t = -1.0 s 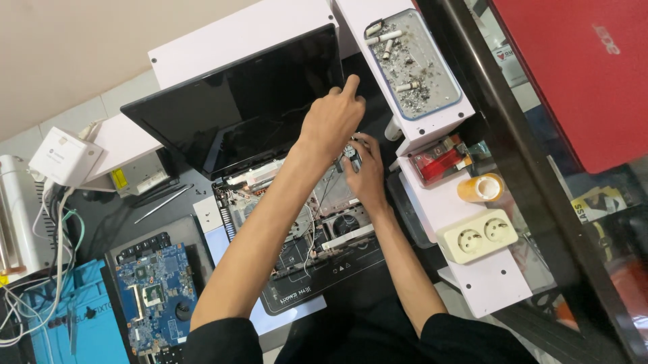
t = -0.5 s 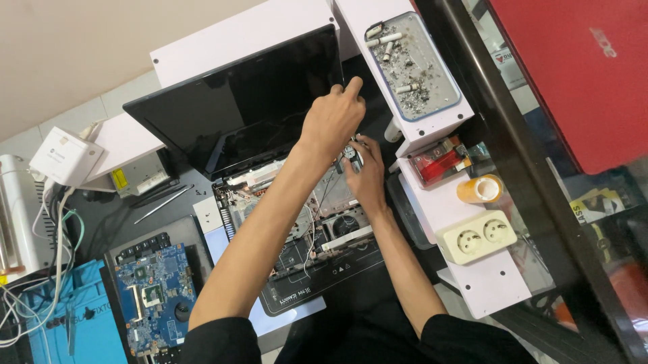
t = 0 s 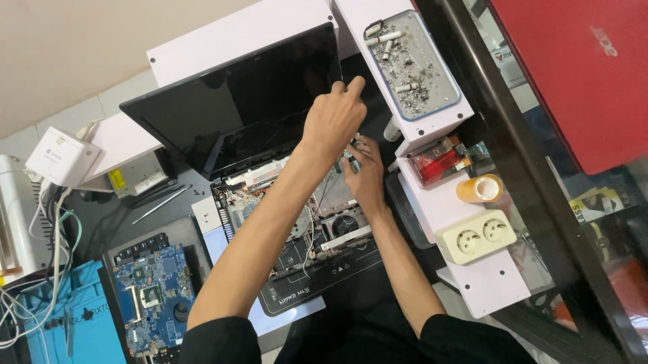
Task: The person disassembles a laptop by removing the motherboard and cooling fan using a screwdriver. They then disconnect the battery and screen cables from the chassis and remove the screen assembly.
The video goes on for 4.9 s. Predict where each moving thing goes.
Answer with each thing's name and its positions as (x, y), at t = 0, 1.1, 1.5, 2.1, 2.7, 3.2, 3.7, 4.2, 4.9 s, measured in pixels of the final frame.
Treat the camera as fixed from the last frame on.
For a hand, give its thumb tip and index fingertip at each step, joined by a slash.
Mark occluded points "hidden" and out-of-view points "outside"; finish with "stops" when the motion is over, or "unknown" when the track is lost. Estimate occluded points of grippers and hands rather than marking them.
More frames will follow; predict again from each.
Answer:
black-handled screwdriver: hidden hidden hidden hidden hidden (336, 132) (334, 130) (310, 133) (258, 236)
left hand: (348, 110)/(346, 111) (347, 108)/(343, 111) (347, 110)/(344, 110) (344, 107)/(341, 109) (338, 112)/(338, 112) (336, 114)/(337, 112) (328, 114)/(326, 115) (310, 129)/(299, 126) (241, 253)/(247, 258)
right hand: (343, 161)/(346, 143) (344, 161)/(346, 144) (343, 160)/(346, 144) (344, 160)/(347, 143) (344, 160)/(346, 143) (346, 160)/(346, 144) (348, 159)/(348, 143) (345, 155)/(345, 145) (264, 187)/(261, 181)

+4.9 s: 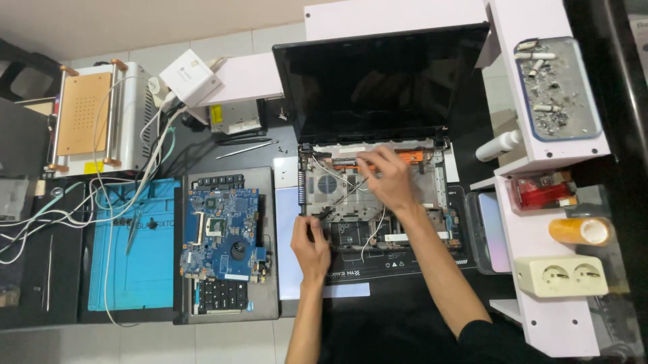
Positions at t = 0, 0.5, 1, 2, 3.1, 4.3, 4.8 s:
black laptop screen assembly: (377, 85) (377, 85) (377, 85) (373, 83) (377, 84) (368, 65) (365, 188)
black-handled screwdriver: (333, 206) (314, 214) (310, 216) (285, 241) hidden (315, 264) (315, 264)
left hand: (314, 216)/(316, 223) (305, 222)/(307, 229) (300, 223)/(303, 229) (287, 252)/(282, 262) (300, 127)/(293, 116) (239, 137)/(240, 135) (287, 220)/(285, 216)
right hand: (360, 162)/(359, 155) (278, 153)/(276, 152) (277, 151)/(274, 150) (445, 105)/(443, 111) (455, 112)/(453, 117) (521, 121)/(510, 113) (451, 211)/(445, 204)

